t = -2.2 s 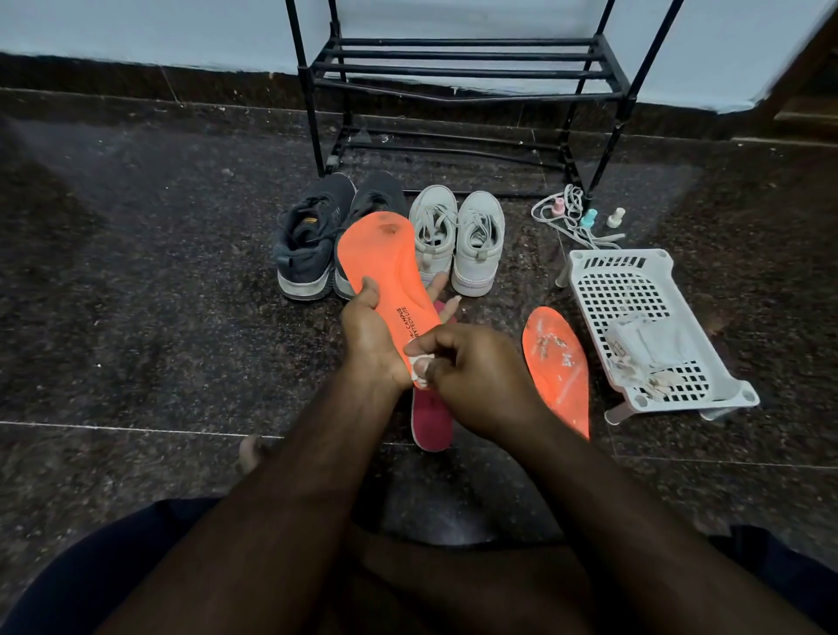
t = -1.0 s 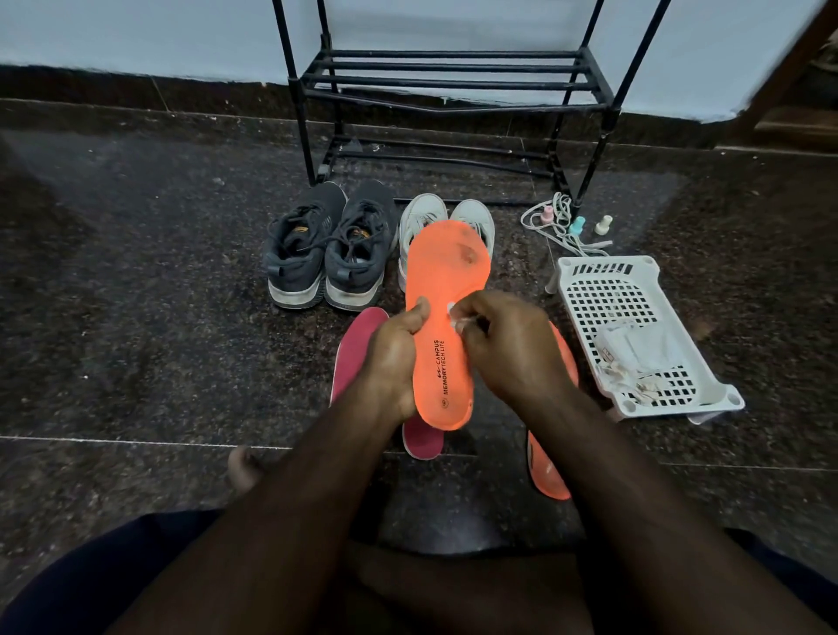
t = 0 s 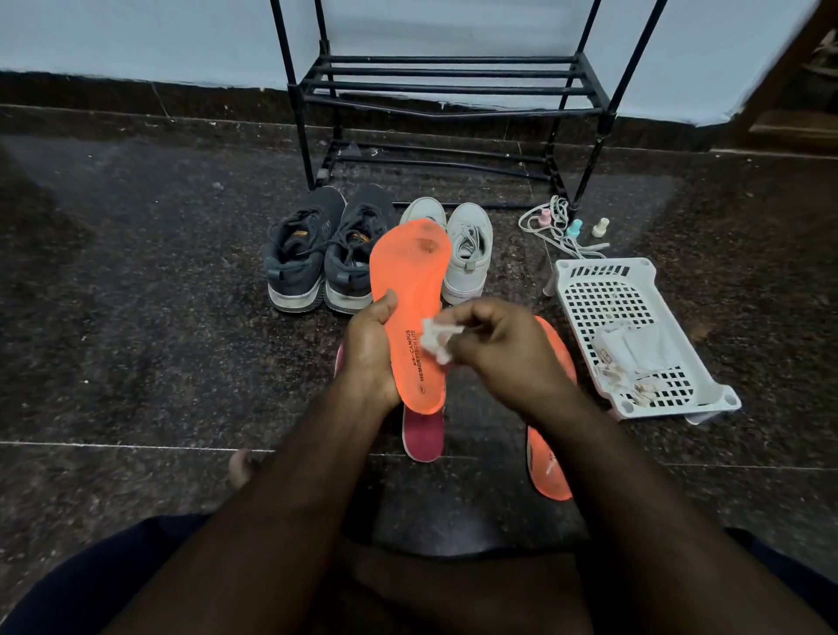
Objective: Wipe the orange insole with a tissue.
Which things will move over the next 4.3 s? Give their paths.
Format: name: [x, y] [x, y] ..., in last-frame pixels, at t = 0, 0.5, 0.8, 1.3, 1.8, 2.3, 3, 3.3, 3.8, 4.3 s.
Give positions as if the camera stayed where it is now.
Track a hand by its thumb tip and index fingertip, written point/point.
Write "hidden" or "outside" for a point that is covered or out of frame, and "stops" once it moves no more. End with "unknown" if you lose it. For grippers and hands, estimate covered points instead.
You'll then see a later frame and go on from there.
orange insole with dark smudge: [412, 316] [455, 352] [445, 347] [473, 379] [464, 373] [459, 358] [489, 394] [500, 391] stops
crumpled white tissue: [439, 338] [484, 297] [478, 304] [470, 275] [473, 286] [496, 368] [507, 380] [476, 375] [429, 368] [468, 339]
left hand: [395, 296]/[441, 306] [438, 310]/[462, 309] [440, 316]/[439, 299] [470, 350]/[484, 291] [455, 341]/[467, 287] [445, 322]/[445, 304] [410, 325]/[403, 313] [408, 355]/[411, 339] [417, 406]/[428, 397] [415, 405]/[436, 390]
right hand: [442, 342]/[436, 326] [484, 298]/[482, 278] [482, 304]/[477, 291] [484, 295]/[468, 282] [486, 285]/[473, 267] [477, 347]/[480, 354] [505, 380]/[512, 385] [502, 354]/[512, 369] [433, 372]/[431, 374] [464, 336]/[465, 335]

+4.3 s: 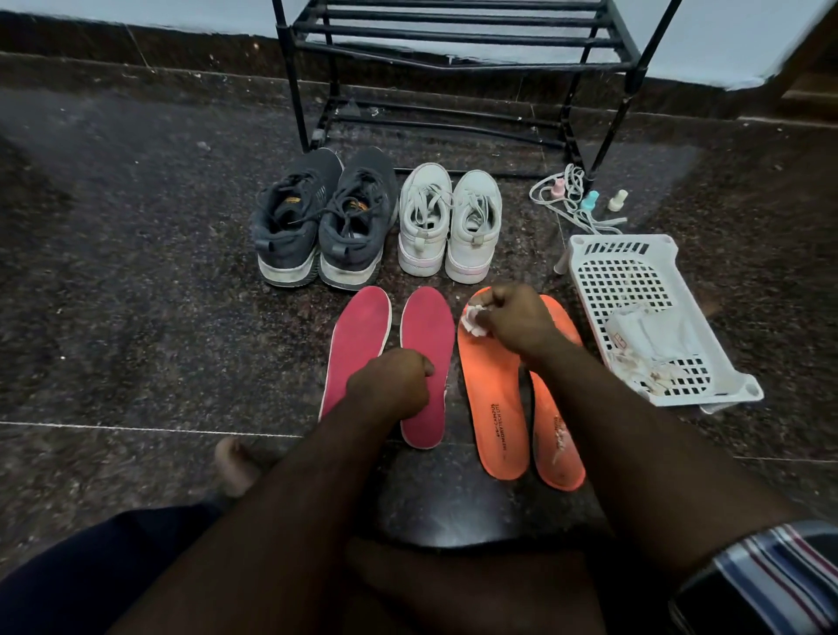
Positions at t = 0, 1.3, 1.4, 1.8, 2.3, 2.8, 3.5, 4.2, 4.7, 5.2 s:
orange insole with white stains: [554, 399] [656, 407] [653, 405] [659, 391] [693, 378] [574, 396] [508, 368] [504, 380] [501, 405] [508, 412]
crumpled white tissue: [474, 319] [560, 365] [560, 366] [569, 354] [574, 317] [483, 308] [504, 263] [473, 288] [477, 280] [495, 266]
left hand: [416, 389]/[438, 373] [550, 392]/[550, 388] [551, 393]/[555, 381] [534, 396]/[548, 348] [541, 369]/[542, 315] [425, 267]/[487, 284] [430, 278]/[493, 298] [446, 289]/[506, 305] [445, 290]/[504, 312] [455, 286]/[511, 313]
right hand: [469, 316]/[470, 315] [567, 366]/[557, 359] [565, 366]/[557, 360] [575, 351]/[566, 343] [576, 318]/[571, 309] [486, 307]/[484, 293] [510, 268]/[507, 263] [487, 297]/[473, 282] [503, 282]/[486, 269] [523, 274]/[501, 249]

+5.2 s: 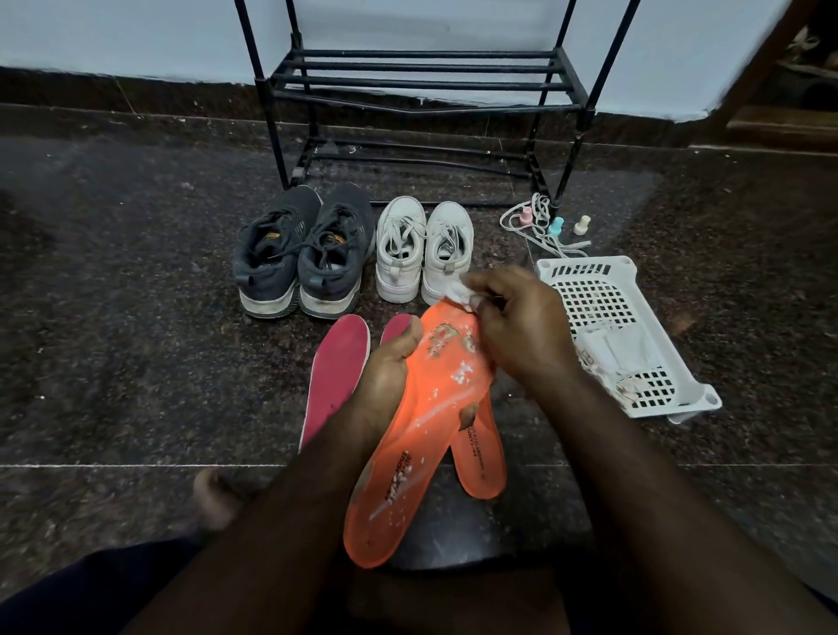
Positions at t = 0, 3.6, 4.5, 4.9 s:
crumpled white tissue: [460, 292] [424, 339] [432, 324] [448, 308]
right hand: [486, 299]/[465, 277] [429, 345]/[429, 334] [444, 329]/[436, 320] [456, 314]/[448, 300]

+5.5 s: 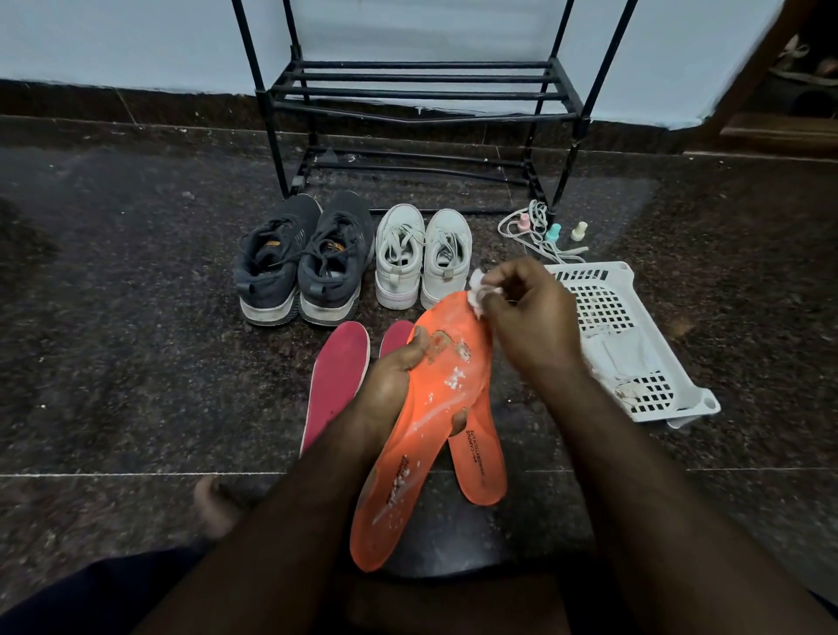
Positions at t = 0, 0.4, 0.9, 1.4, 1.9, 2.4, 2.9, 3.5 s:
crumpled white tissue: [481, 291] [443, 321] [448, 313] [469, 301] [462, 308] [449, 334] [440, 338] [460, 313]
left hand: [432, 319]/[457, 349] [430, 326]/[475, 341] [432, 328]/[475, 346] [436, 331]/[478, 350] [426, 322]/[462, 340] [434, 330]/[453, 346] [419, 326]/[454, 344] [422, 316]/[436, 340]
right hand: [485, 294]/[485, 285] [451, 326]/[438, 310] [453, 321]/[447, 309] [477, 305]/[468, 294] [471, 312]/[461, 293] [463, 336]/[446, 321] [454, 337]/[443, 327] [467, 315]/[463, 298]

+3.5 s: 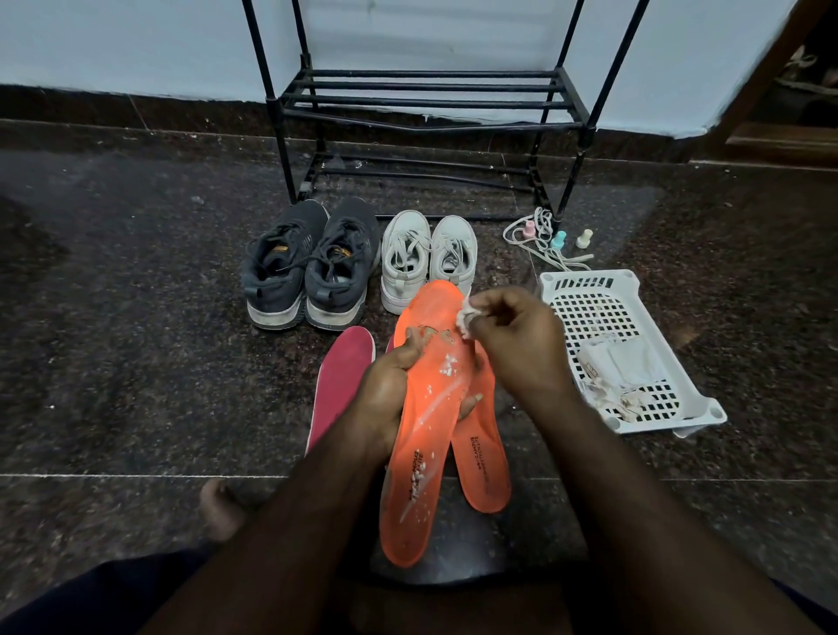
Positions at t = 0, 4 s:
crumpled white tissue: [466, 319] [436, 352]
left hand: [429, 322]/[442, 346] [409, 328]/[422, 334]
right hand: [473, 321]/[469, 305] [448, 352]/[429, 344]

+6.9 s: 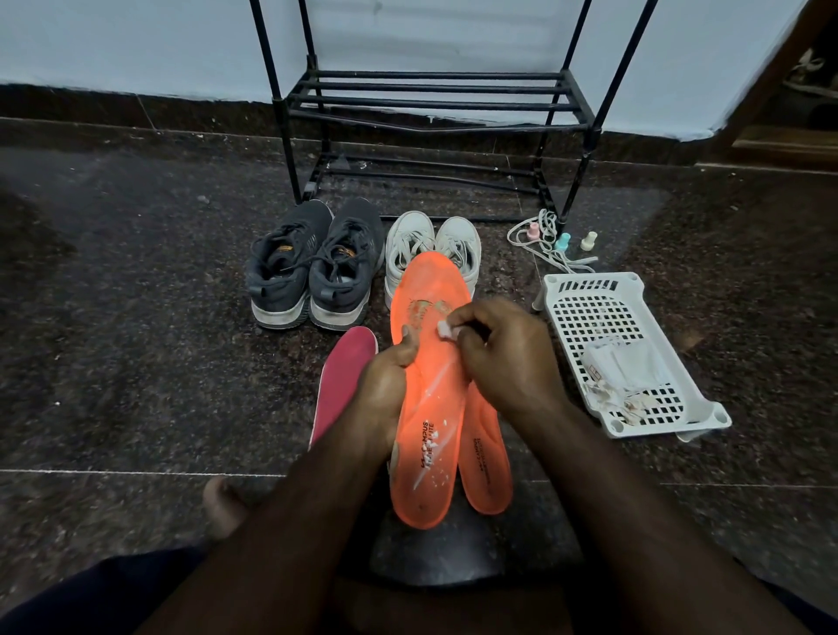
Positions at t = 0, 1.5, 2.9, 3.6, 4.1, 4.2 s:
crumpled white tissue: [448, 329] [428, 371] [415, 374] [413, 367] [413, 368] [410, 374]
left hand: [415, 329]/[446, 338] [400, 326]/[445, 338] stops
right hand: [462, 329]/[450, 321] [442, 366]/[422, 360] [427, 369]/[417, 364] [419, 368]/[411, 366] [422, 364]/[416, 363] [417, 376]/[408, 373]

